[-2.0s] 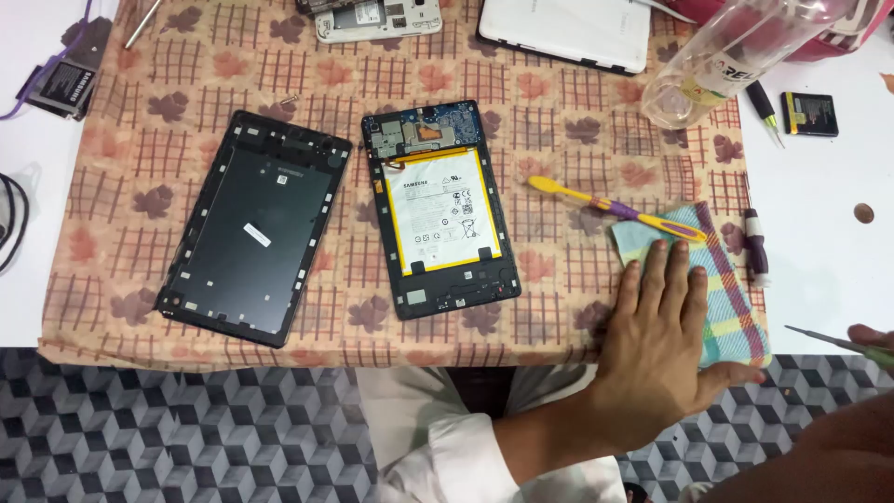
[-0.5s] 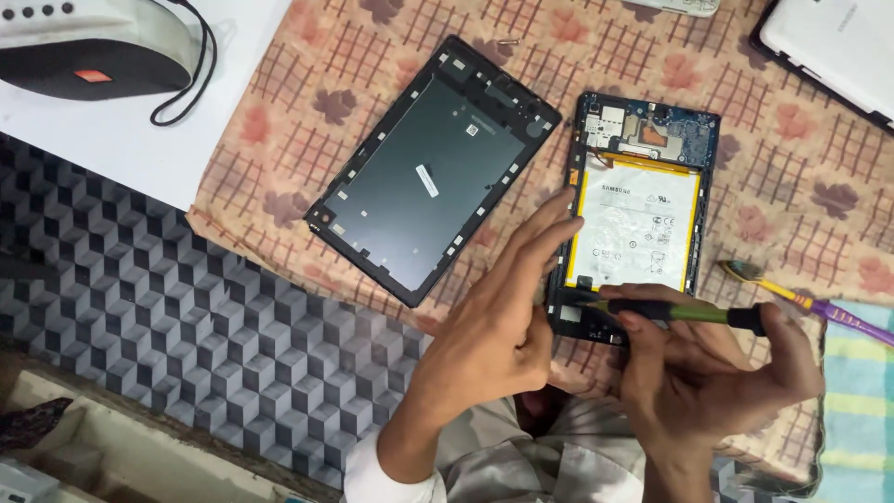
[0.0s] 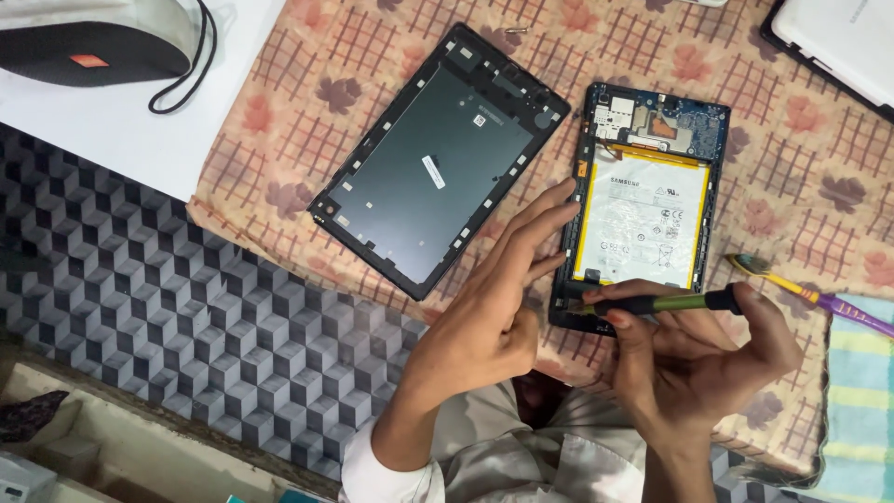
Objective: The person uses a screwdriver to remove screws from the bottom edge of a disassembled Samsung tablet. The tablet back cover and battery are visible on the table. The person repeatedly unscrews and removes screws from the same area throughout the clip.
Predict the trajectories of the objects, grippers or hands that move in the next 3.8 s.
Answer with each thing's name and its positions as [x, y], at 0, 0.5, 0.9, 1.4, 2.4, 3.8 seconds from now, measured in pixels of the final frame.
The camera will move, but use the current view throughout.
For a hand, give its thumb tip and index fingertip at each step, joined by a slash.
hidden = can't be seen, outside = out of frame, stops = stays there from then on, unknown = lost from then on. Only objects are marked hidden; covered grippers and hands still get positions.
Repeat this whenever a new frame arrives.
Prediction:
green and black screwdriver: [659, 303] [650, 310] [651, 308] [649, 302] [634, 311] [605, 289]
left hand: [515, 316]/[572, 204] [513, 313]/[563, 209] [417, 308]/[466, 338] [426, 326]/[460, 388] outside [530, 326]/[483, 225]
right hand: [624, 307]/[728, 286] [617, 313]/[714, 295] [614, 313]/[715, 297] [615, 313]/[725, 285] [604, 317]/[700, 310] [573, 314]/[636, 283]

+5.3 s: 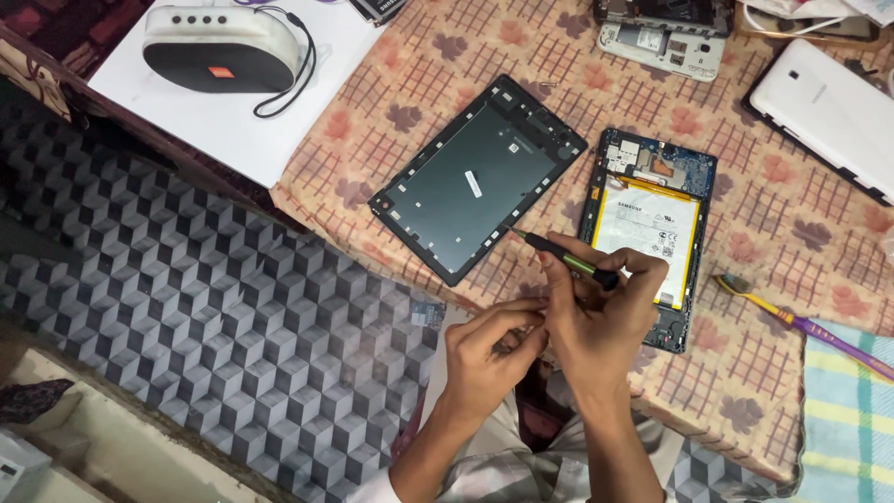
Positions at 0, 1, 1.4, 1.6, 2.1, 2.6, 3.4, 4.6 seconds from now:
green and black screwdriver: [564, 257] [579, 265] [754, 357] [769, 369] [760, 357] [757, 352] [754, 353] [758, 361]
left hand: [540, 327]/[536, 313] [543, 326]/[535, 317] [550, 324]/[550, 313] [583, 299]/[585, 283] [645, 313]/[631, 215] [643, 313]/[634, 221] [646, 324]/[659, 262] [672, 383]/[661, 315]
right hand: [555, 259]/[605, 268] [570, 270]/[628, 275] [745, 352]/[817, 381] [761, 365]/[827, 397] [754, 347]/[816, 378] [750, 343]/[810, 371] [748, 344]/[809, 372] [751, 352]/[811, 379]

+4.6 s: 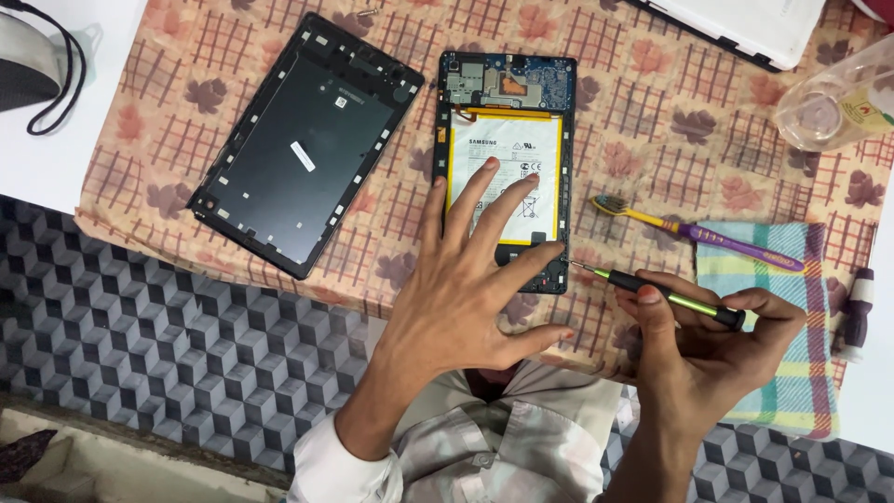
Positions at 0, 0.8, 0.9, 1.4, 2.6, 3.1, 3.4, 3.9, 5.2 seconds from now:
green and black screwdriver: [664, 293] [662, 295] [663, 296] [662, 295] [665, 300] [663, 301] [663, 300] [646, 304] [605, 252]
left hand: [563, 337]/[549, 259] [563, 347]/[551, 264] [561, 347]/[550, 264] [560, 346]/[546, 266] [559, 347]/[544, 255] [556, 346]/[543, 267] [556, 345]/[544, 265] [552, 349]/[539, 254] [541, 313]/[529, 248]
right hand: [654, 285]/[724, 307] [654, 284]/[727, 311] [654, 283]/[728, 311] [651, 286]/[726, 313] [653, 289]/[724, 319] [647, 288]/[722, 322] [649, 293]/[723, 322] [627, 292]/[732, 316] [598, 261]/[662, 230]

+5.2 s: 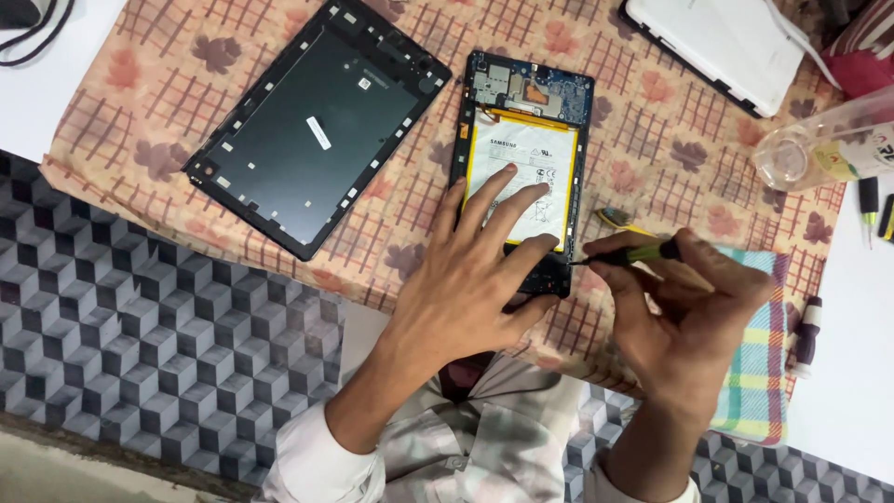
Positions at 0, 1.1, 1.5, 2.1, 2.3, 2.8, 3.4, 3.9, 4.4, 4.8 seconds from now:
right hand: [614, 263]/[692, 238] [592, 276]/[657, 248] [600, 272]/[679, 232] [596, 276]/[679, 229] [593, 277]/[662, 245] [612, 270]/[701, 249] [599, 279]/[686, 263] [608, 266]/[713, 256] [600, 268]/[709, 250] [595, 251]/[721, 234]

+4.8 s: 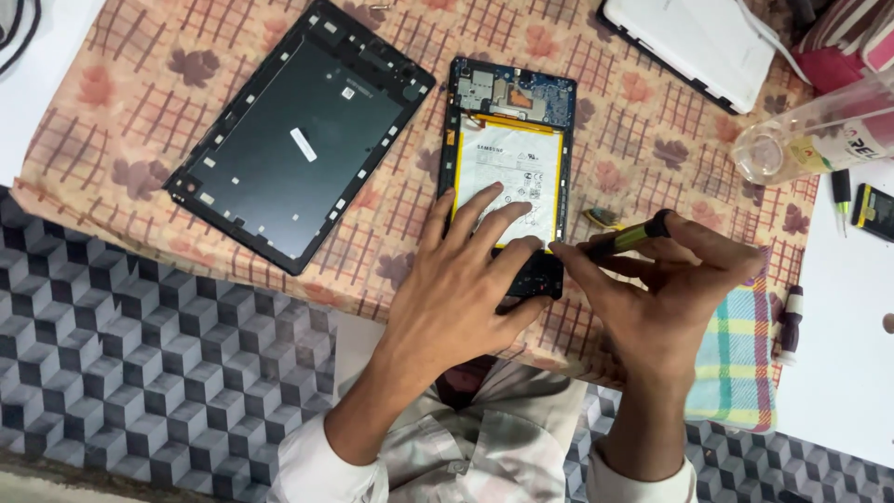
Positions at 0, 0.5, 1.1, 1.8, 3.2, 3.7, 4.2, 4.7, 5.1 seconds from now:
green and black screwdriver: [619, 240] [619, 228] [625, 251] [640, 270] [619, 280] [618, 275] [612, 259] [611, 276] [618, 274]
left hand: [541, 310]/[523, 249] [539, 309]/[523, 248] [544, 314]/[527, 252] [554, 320]/[540, 258] [548, 325]/[534, 265] [553, 332]/[540, 267] [543, 327]/[533, 270] [539, 327]/[521, 270] [534, 331]/[519, 274]
right hand: [580, 253]/[697, 230] [572, 256]/[667, 215] [580, 257]/[687, 241] [604, 289]/[695, 263] [598, 292]/[674, 270] [594, 300]/[657, 256] [578, 278]/[662, 240] [588, 295]/[641, 247] [585, 292]/[674, 258]

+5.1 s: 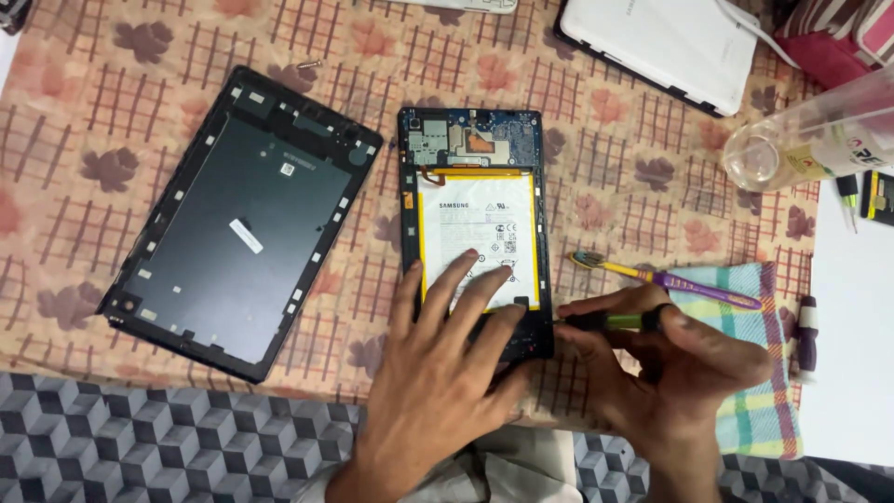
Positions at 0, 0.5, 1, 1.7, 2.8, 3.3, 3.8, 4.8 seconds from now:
green and black screwdriver: [612, 321] [603, 330] [607, 328] [618, 309] [606, 350] [616, 340] [629, 358] [621, 329]
right hand: [578, 333]/[673, 315] [576, 341]/[657, 331] [580, 337]/[637, 284] [600, 333]/[666, 282] [598, 359]/[657, 331] [589, 348]/[672, 310] [653, 347]/[609, 326] [609, 353]/[624, 328]

